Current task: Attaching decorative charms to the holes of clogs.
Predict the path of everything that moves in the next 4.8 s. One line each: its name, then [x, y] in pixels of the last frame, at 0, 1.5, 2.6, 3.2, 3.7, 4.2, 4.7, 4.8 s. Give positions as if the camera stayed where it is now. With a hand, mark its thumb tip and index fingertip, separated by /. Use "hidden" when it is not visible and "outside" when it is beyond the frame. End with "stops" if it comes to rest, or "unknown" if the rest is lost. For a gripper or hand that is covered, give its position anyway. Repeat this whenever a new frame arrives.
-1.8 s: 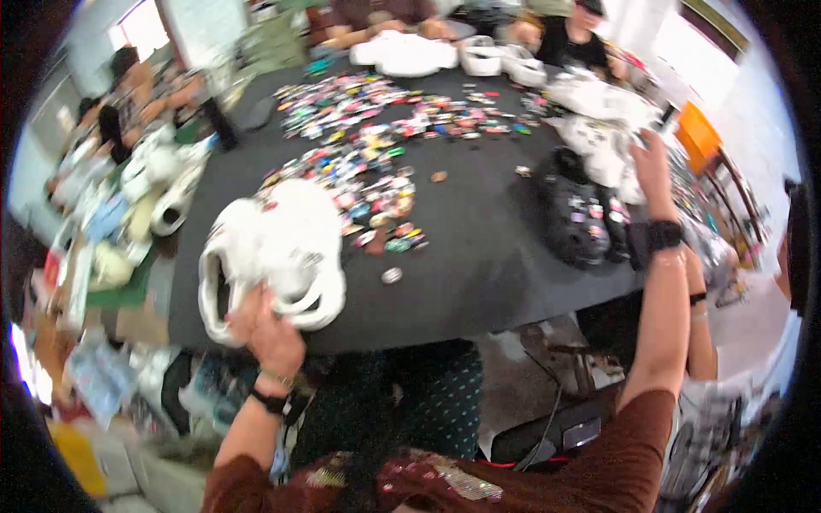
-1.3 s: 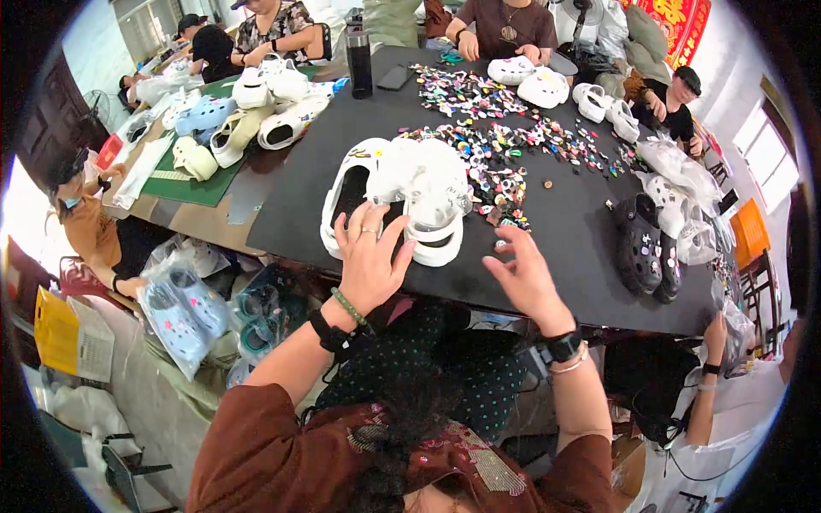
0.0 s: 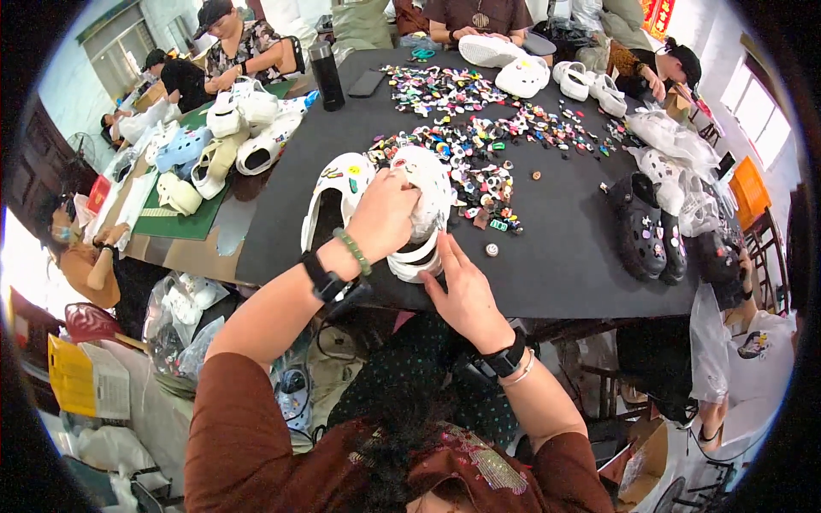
white clog with yellow smiley charm: [339, 199] [356, 194] [369, 179] [361, 188] [359, 192] [356, 195] stops
white clog with rainbow charm: [421, 212] [422, 249] [361, 258] [377, 259] stops
crumpled clear plastic bag with print: [421, 212] [376, 272] [318, 244] [348, 257] hidden hidden hidden hidden
small brown and white charm: hidden [383, 178] [374, 151] [394, 175] [393, 176] [389, 173] stops
left hand: [407, 208]/[408, 202] [354, 253]/[355, 220] [342, 201]/[358, 189] [366, 189]/[370, 192] [375, 192]/[379, 193] stops
right hand: [425, 275]/[444, 232] [371, 339]/[361, 310] [395, 252]/[431, 219] [429, 203]/[440, 183] [404, 195]/[394, 163] [400, 180]/[395, 169] [397, 170]/[396, 166] [397, 169]/[398, 167]

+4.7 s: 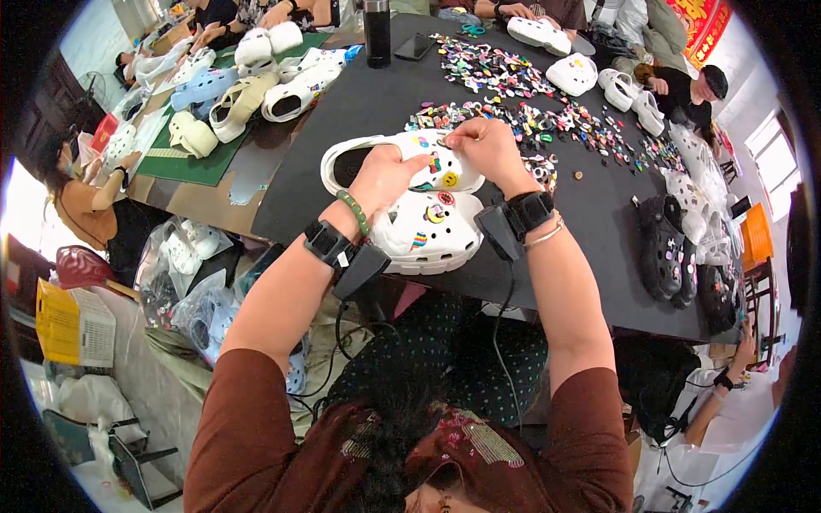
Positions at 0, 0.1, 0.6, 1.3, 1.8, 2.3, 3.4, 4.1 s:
white clog with rainbow charm: [423, 232] [423, 232] [423, 232] [423, 232] [408, 233] [399, 240] [408, 233] [416, 209]
small brown and white charm: [445, 141] [444, 140] [481, 122] hidden hidden hidden hidden hidden
left hand: [428, 161]/[426, 166] [428, 160]/[426, 167] [432, 158]/[416, 171] [407, 142]/[399, 167] [400, 206]/[364, 205] [405, 243]/[381, 235] [408, 226]/[384, 221] [427, 191]/[406, 186]
right hand: [452, 142]/[450, 139] [451, 141]/[451, 139] [482, 121]/[483, 127] [469, 202]/[478, 177] [445, 221]/[457, 198] [408, 204]/[409, 202] [547, 176]/[557, 168] [443, 252]/[468, 186]

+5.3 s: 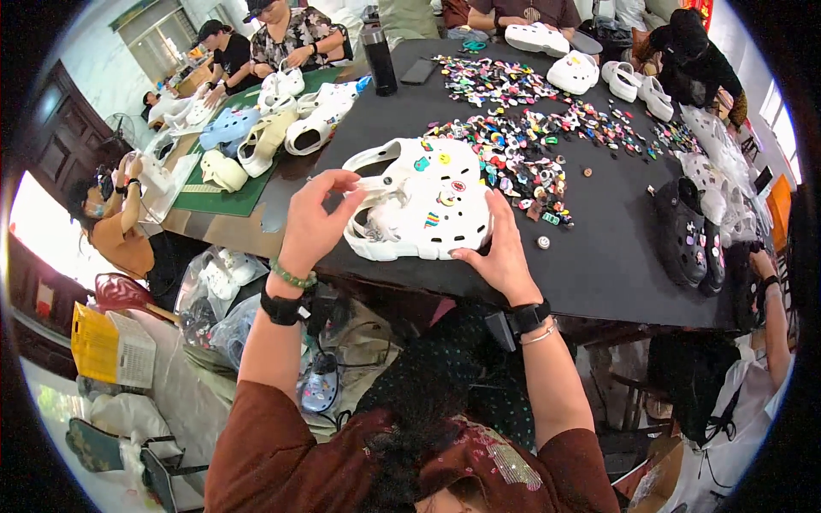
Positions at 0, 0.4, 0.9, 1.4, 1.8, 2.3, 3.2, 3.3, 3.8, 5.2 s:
white clog with yellow smiley charm: [413, 164] [413, 164] [413, 164] [416, 159] [415, 161] [403, 166] [241, 102] [247, 110] [259, 108] [259, 108]
white clog with rainbow charm: [421, 221] [420, 220] [424, 220] [419, 220] [422, 216] [426, 223] [285, 88] [291, 88] [291, 97] [291, 97]
crumpled clear plastic bag with print: [382, 213] [389, 211] [397, 207] [378, 206] [388, 197] [390, 211] [263, 87] [273, 90] hidden hidden
left hand: [364, 193]/[357, 182] [398, 218]/[396, 198] [390, 206]/[385, 205] [354, 177]/[359, 164] [363, 203]/[365, 186] [365, 207]/[365, 199] [273, 90]/[255, 89] [297, 107]/[279, 97] [299, 191]/[295, 181] [264, 353]/[245, 348]
right hand: [457, 253]/[491, 192] [457, 253]/[491, 191] [459, 254]/[491, 192] [457, 254]/[492, 193] [460, 252]/[494, 194] [472, 244]/[505, 194] [481, 246]/[487, 223] [481, 246]/[485, 227] [478, 243]/[483, 229] [462, 235]/[467, 223]

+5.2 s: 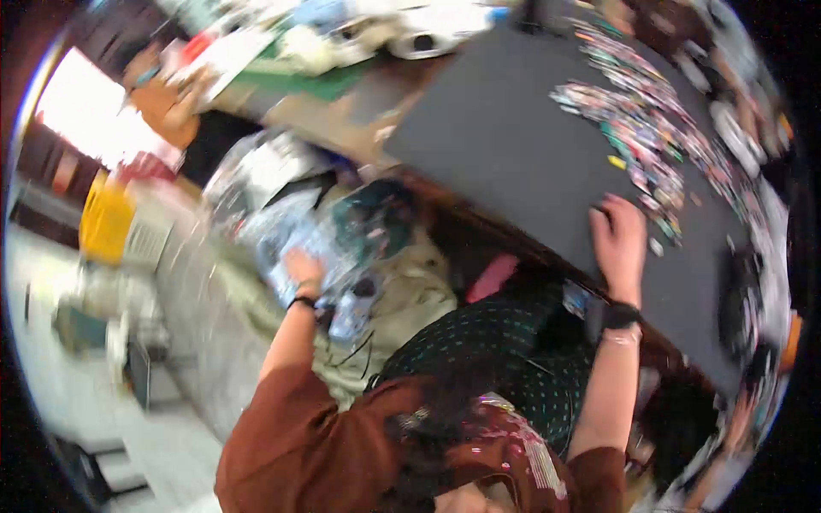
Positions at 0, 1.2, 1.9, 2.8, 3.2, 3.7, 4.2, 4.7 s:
black clog with purple and star charms: [740, 305] [740, 305] [740, 305] [744, 324] [743, 284] [585, 164] [558, 178] [551, 179]
black clog with pale oval charms: [753, 321] [753, 321] hidden [762, 306] [769, 271] [607, 122] [591, 139] [591, 139]
wadded whitish plastic bag: [778, 303] [778, 303] [778, 303] [779, 314] [791, 254] [612, 85] [557, 98] [557, 98]
left hand: [316, 257]/[297, 246] [319, 269]/[314, 259] [471, 141]/[464, 113] [527, 157]/[527, 151] [521, 155]/[520, 147] [472, 127]/[469, 112] [454, 123]/[460, 108] [488, 122]/[483, 113]
right hand: [598, 214]/[606, 205] [667, 230]/[667, 226] [754, 304]/[769, 305] [756, 310]/[769, 318] [755, 271]/[773, 278] [579, 195]/[613, 156] [622, 200]/[649, 176] [591, 232]/[625, 212]

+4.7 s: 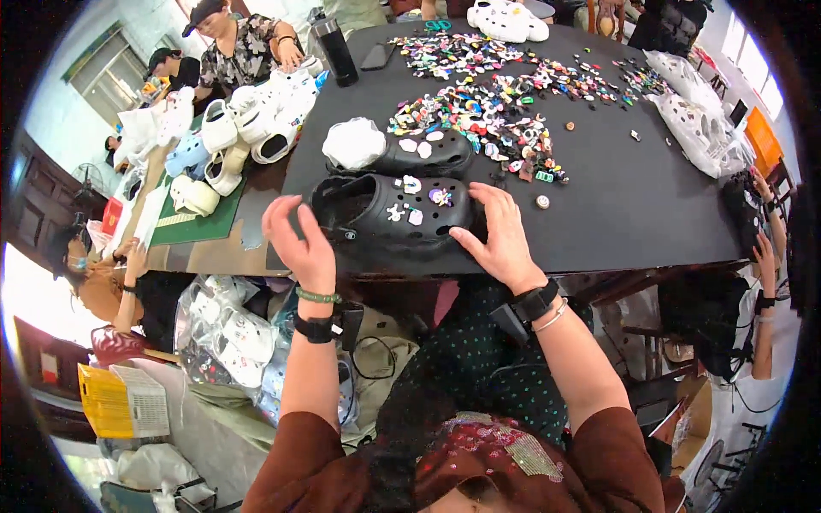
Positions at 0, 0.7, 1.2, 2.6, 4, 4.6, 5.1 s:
left hand: [304, 205]/[298, 199] [394, 181]/[399, 192] [391, 197]/[397, 204] [391, 197]/[377, 214] [390, 199]/[388, 206] [390, 191]/[387, 202] [385, 169]/[395, 182]
right hand: [453, 232]/[475, 192] [452, 239]/[476, 189] [443, 238]/[464, 178] [394, 193]/[401, 183] [390, 179]/[401, 175] [391, 177]/[403, 176] [392, 189]/[390, 179]

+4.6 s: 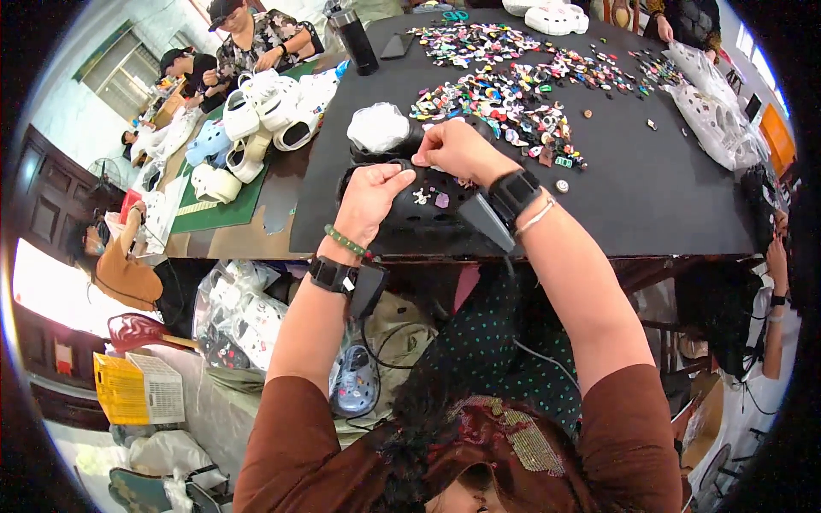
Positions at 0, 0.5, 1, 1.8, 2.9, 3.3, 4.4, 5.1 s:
left hand: [413, 174]/[410, 185] [408, 153]/[418, 166] [409, 155]/[413, 173] [412, 149]/[419, 166] [428, 174]/[425, 187] [427, 176]/[423, 190] [424, 157]/[428, 173] [412, 144]/[385, 145]
right hand: [414, 162]/[426, 161] [415, 172]/[413, 163] [421, 174]/[426, 169] [444, 155]/[445, 131] [440, 218]/[447, 185] [436, 203]/[445, 192] [529, 205]/[529, 194] [523, 171]/[527, 168]

